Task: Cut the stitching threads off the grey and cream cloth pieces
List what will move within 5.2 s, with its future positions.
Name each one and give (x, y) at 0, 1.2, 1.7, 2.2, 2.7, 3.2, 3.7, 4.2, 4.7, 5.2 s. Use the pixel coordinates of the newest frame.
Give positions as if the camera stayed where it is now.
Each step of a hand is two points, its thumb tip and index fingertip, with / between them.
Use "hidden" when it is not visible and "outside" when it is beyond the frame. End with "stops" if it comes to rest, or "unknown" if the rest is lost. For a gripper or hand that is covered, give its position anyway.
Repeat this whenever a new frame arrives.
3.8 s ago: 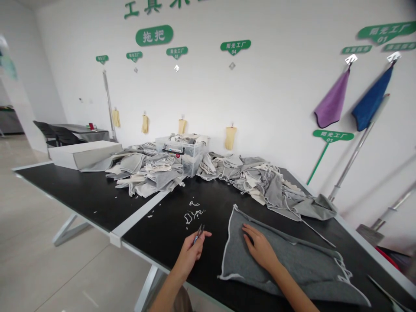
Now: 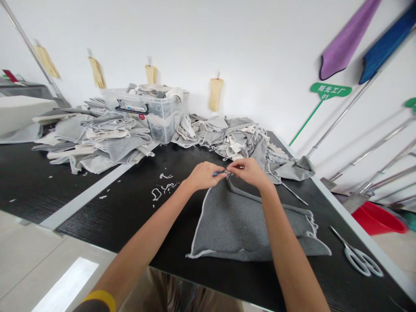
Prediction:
small blue thread snips: (218, 173) (219, 174) (220, 173) (219, 173) (217, 170) (218, 172) (217, 173) (196, 171) (167, 238) (167, 242)
curly white thread: (228, 172) (228, 174) (228, 174) (229, 173) (231, 170) (231, 171) (237, 170) (251, 157) (200, 167) (170, 175)
left hand: (226, 175)/(225, 173) (225, 175)/(223, 175) (226, 175)/(224, 175) (226, 174)/(225, 174) (226, 173)/(228, 170) (226, 173)/(227, 173) (221, 175)/(221, 173) (200, 173)/(201, 170) (172, 236)/(178, 225) (170, 243)/(177, 230)
right hand: (229, 169)/(227, 171) (228, 170)/(227, 173) (227, 171)/(226, 174) (227, 170)/(227, 172) (230, 167)/(230, 169) (230, 166)/(229, 169) (235, 164)/(234, 166) (248, 150)/(248, 151) (195, 163)/(194, 165) (170, 175)/(162, 176)

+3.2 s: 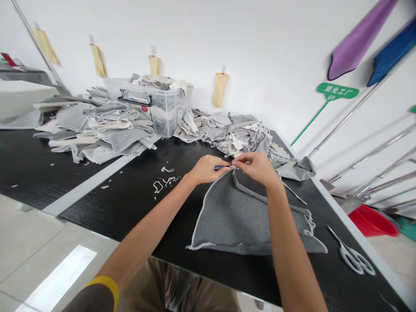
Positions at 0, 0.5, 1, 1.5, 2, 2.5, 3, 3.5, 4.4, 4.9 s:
small blue thread snips: (222, 167) (220, 168) (200, 165) (169, 229) (169, 233) (171, 234) (168, 236) (169, 227) (278, 206) (321, 214)
grey cloth with white stitched edges: (249, 220) (254, 225) (254, 225) (254, 225) (254, 225) (254, 225) (254, 225) (254, 225) (256, 226) (262, 229)
curly white thread: (234, 167) (240, 167) (254, 154) (203, 162) (173, 169) (163, 169) (164, 170) (164, 170) hidden hidden
short white thread: hidden hidden hidden hidden hidden hidden hidden hidden (325, 217) (334, 220)
left hand: (229, 169)/(231, 169) (224, 171)/(224, 169) (204, 167)/(205, 165) (174, 228)/(180, 217) (172, 234)/(179, 222) (174, 235)/(180, 223) (172, 236)/(178, 225) (171, 227)/(180, 218) (285, 212)/(285, 206) (330, 219)/(324, 212)
right hand: (234, 162)/(232, 164) (239, 160)/(238, 162) (253, 146)/(252, 148) (198, 157)/(198, 159) (173, 169)/(165, 169) (164, 172)/(159, 173) (179, 157)/(175, 155) (310, 222)/(306, 217) (334, 221)/(325, 220) (346, 223)/(335, 222)

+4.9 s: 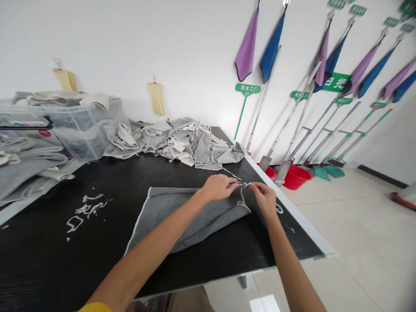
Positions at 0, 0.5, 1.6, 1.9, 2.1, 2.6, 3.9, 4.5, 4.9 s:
small blue thread snips: (235, 184) (241, 183) (240, 184) (240, 184) (241, 185) (219, 180) (41, 280) (50, 279) (57, 277)
short white thread: (247, 185) (248, 182) (248, 183) (248, 184) (251, 182) (251, 184) (99, 186) (47, 205) (50, 203)
left hand: (238, 185)/(238, 181) (245, 186)/(244, 180) (245, 186)/(242, 184) (245, 186)/(241, 187) (244, 187)/(240, 188) (222, 184)/(219, 180) (48, 274)/(68, 254) (57, 275)/(71, 258) (63, 274)/(74, 256)
right hand: (252, 184)/(249, 185) (252, 183)/(250, 184) (252, 184)/(250, 185) (252, 184)/(251, 185) (255, 183)/(253, 185) (254, 185)/(254, 185) (108, 183)/(108, 188) (68, 203)/(54, 201) (104, 163)/(107, 152)

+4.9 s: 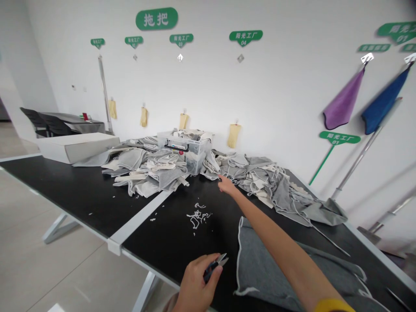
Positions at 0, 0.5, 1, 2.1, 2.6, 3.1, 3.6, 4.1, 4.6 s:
right hand: (219, 185)/(218, 177) (222, 179)/(219, 174) (235, 209)/(231, 206) (236, 213)/(232, 210) (237, 214)/(232, 210) unknown

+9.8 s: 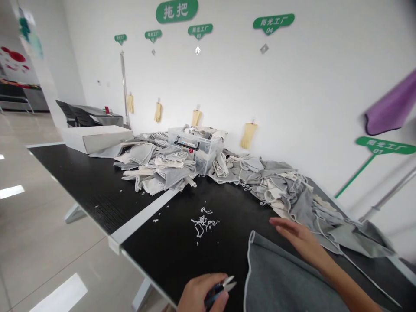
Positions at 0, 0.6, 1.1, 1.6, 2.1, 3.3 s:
right hand: (275, 227)/(270, 221) outside outside outside outside (202, 211)/(199, 210)

